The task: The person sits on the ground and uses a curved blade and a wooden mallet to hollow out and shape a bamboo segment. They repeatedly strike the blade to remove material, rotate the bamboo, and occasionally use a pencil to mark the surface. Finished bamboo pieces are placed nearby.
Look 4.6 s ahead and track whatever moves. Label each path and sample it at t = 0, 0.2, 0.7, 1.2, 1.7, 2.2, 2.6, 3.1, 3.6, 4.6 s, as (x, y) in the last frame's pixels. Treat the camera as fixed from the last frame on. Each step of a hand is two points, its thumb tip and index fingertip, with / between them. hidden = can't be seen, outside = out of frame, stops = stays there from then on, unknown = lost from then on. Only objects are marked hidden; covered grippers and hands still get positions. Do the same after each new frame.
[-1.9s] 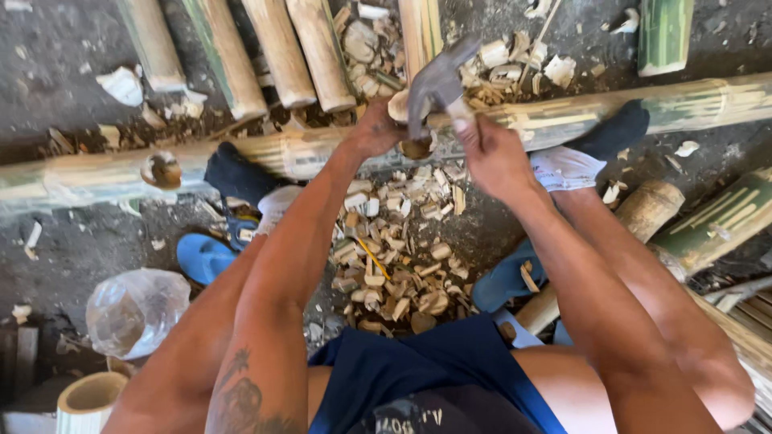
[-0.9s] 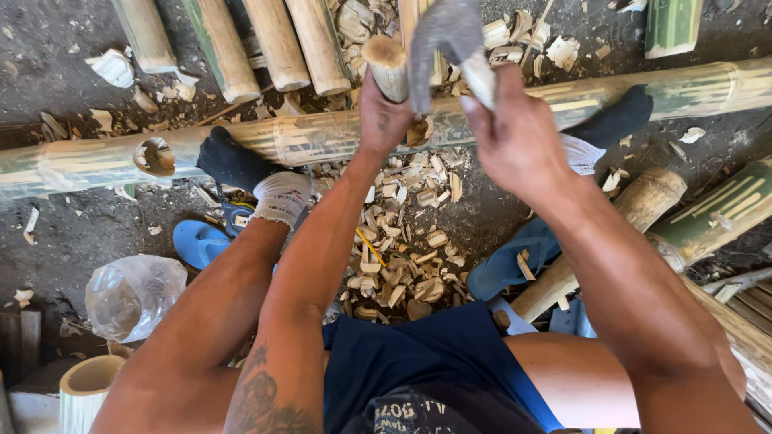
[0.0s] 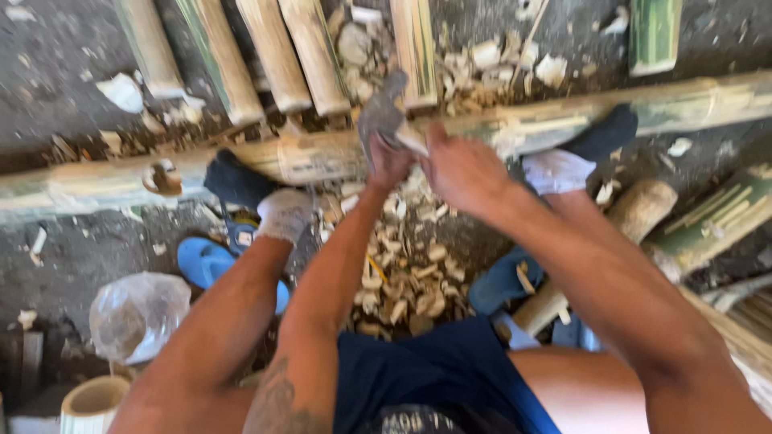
claw hammer with wooden handle: (410, 137) (424, 133) (429, 111) (386, 131) (411, 144) (467, 155) (520, 143) (522, 118) (442, 107) (470, 118)
curved chisel with wooden handle: (388, 147) (395, 139) (350, 120) (373, 146) (389, 147) (409, 118) (403, 102) (394, 107) (412, 122) (427, 133)
left hand: (425, 135)/(406, 113) (428, 132)/(415, 113) (386, 122)/(365, 110) (399, 138)/(391, 126) (418, 147)/(414, 149) (428, 120)/(421, 104) (425, 97)/(418, 81) (415, 91)/(406, 87) (440, 119)/(430, 101) (447, 141)/(438, 128)
right hand: (428, 152)/(435, 133) (437, 160)/(451, 145) (437, 137)/(453, 131) (399, 146)/(418, 125) (427, 167)/(439, 150) (472, 181)/(485, 176) (510, 156)/(528, 162) (509, 133)/(527, 136) (465, 133)/(482, 130) (490, 158)/(497, 150)

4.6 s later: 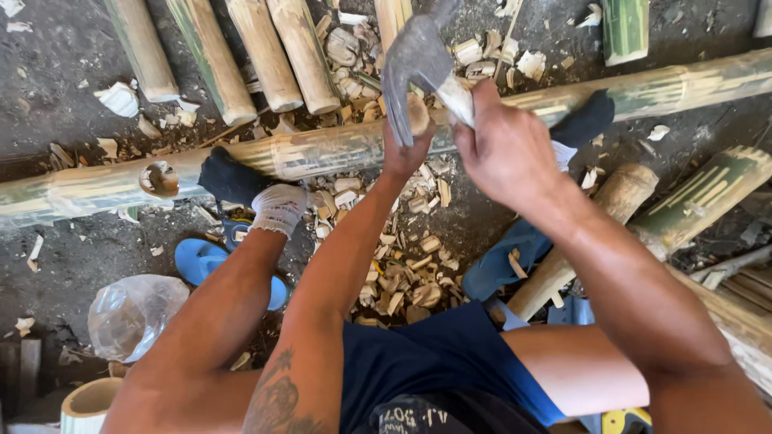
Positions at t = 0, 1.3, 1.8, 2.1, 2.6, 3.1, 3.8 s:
claw hammer with wooden handle: (454, 96) (486, 110) (460, 104) (469, 111) (461, 126) (474, 135) (475, 128)
curved chisel with wooden handle: (414, 118) (414, 101) (420, 109) (422, 118) (426, 131) (401, 99) (421, 106)
left hand: (434, 126)/(425, 113) (447, 115)/(429, 79) (447, 118)/(444, 93) (453, 127)/(447, 98) (450, 141)/(450, 111) (435, 101)/(419, 77) (455, 124)/(447, 84)
right hand: (474, 135)/(481, 127) (484, 125)/(497, 125) (473, 128)/(488, 119) (477, 125)/(492, 117) (473, 137)/(487, 126) (480, 156)/(491, 154) (488, 144)/(502, 138)

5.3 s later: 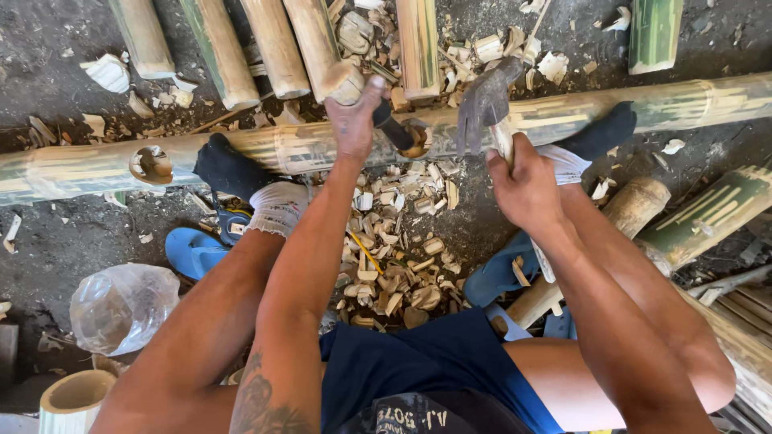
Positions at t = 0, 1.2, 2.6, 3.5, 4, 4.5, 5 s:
claw hammer with wooden handle: (502, 140) (481, 139) (467, 230) (457, 229) (457, 229) (480, 229) (634, 167)
curved chisel with wooden handle: (372, 108) (411, 127) (409, 138) (402, 212) stops
orange-streaked bamboo segment: (417, 43) (417, 43) (417, 43) outside (422, 70) (428, 78) (482, 106)
left hand: (378, 80)/(372, 78) (449, 146)/(434, 121) (427, 153)/(409, 126) (393, 108)/(392, 100) (447, 106)/(387, 39) (447, 132)/(406, 56) (468, 151)/(430, 64)
right hand: (493, 151)/(506, 152) (475, 154)/(489, 129) (454, 238)/(451, 224) (420, 73)/(448, 66) (445, 206)/(456, 186) (457, 238)/(459, 222) (623, 188)/(629, 177)

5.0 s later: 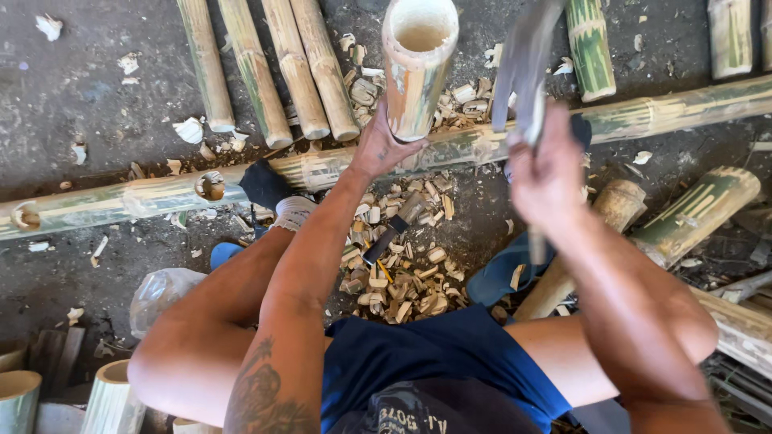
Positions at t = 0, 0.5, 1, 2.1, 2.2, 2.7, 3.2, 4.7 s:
claw hammer with wooden handle: (528, 121) (503, 77) (479, 89) (504, 58) (518, 74) (489, 190) (478, 235) (478, 235)
orange-streaked bamboo segment: (414, 87) (415, 100) (393, 97) (398, 103) (404, 105) (376, 110) (316, 6) (487, 41)
left hand: (430, 146)/(395, 85) (450, 110)/(402, 44) (443, 107)/(386, 42) (430, 130)/(390, 72) (434, 135)/(389, 72) (462, 245)/(450, 195) (460, 159)/(425, 61) (519, 49)/(468, 16)
right hand: (526, 139)/(524, 126) (531, 125)/(537, 110) (526, 125)/(512, 108) (530, 103)/(527, 79) (530, 116)/(526, 73) (455, 220)/(466, 198) (518, 113)/(484, 105) unknown

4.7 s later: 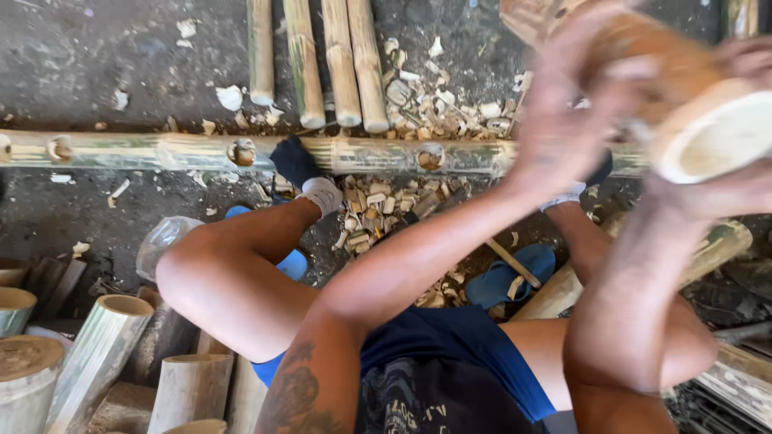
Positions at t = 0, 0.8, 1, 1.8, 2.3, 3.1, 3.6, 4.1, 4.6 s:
orange-streaked bamboo segment: (633, 66) outside outside (404, 39) stops
long bamboo pole with holes: (380, 156) (380, 156) (404, 159) (360, 172) (362, 177) (377, 194) (357, 187) (364, 189) (364, 189)
yellow pencil: (390, 267) (390, 267) (390, 267) (390, 267) (390, 267) (390, 267) (390, 267) (391, 232) (451, 186)
left hand: (590, 82)/(544, 44) (449, 130)/(444, 111) (453, 164)/(454, 144) (421, 188)/(440, 150) (342, 194)/(359, 146) (371, 201)/(385, 157) (377, 194)/(383, 151) (382, 197)/(391, 156) (383, 198)/(391, 156)

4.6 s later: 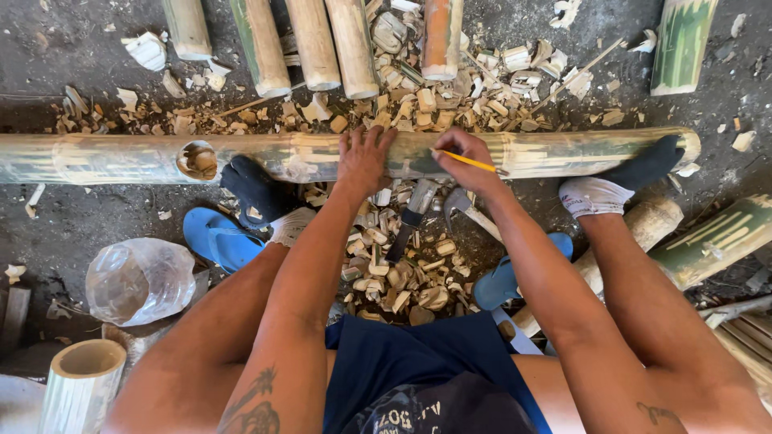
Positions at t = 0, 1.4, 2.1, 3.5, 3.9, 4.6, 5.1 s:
yellow pencil: (470, 162) (698, 79) (701, 41) (590, 271) (490, 234) hidden hidden
green bamboo segment: (683, 43) (683, 43) outside (503, 46) (518, 75) (557, 108) (560, 107)
left hand: (386, 186)/(392, 128) (599, 138)/(603, 104) (594, 116)/(594, 101) (576, 164)/(526, 61) (590, 160)/(538, 25) (563, 199)/(539, 77) (564, 197)/(548, 76)
right hand: (439, 154)/(441, 150) (645, 82)/(681, 69) (621, 61)/(677, 50) (514, 186)/(521, 152) (446, 200)/(472, 150) (451, 158)/(453, 137) (456, 154)/(458, 134)

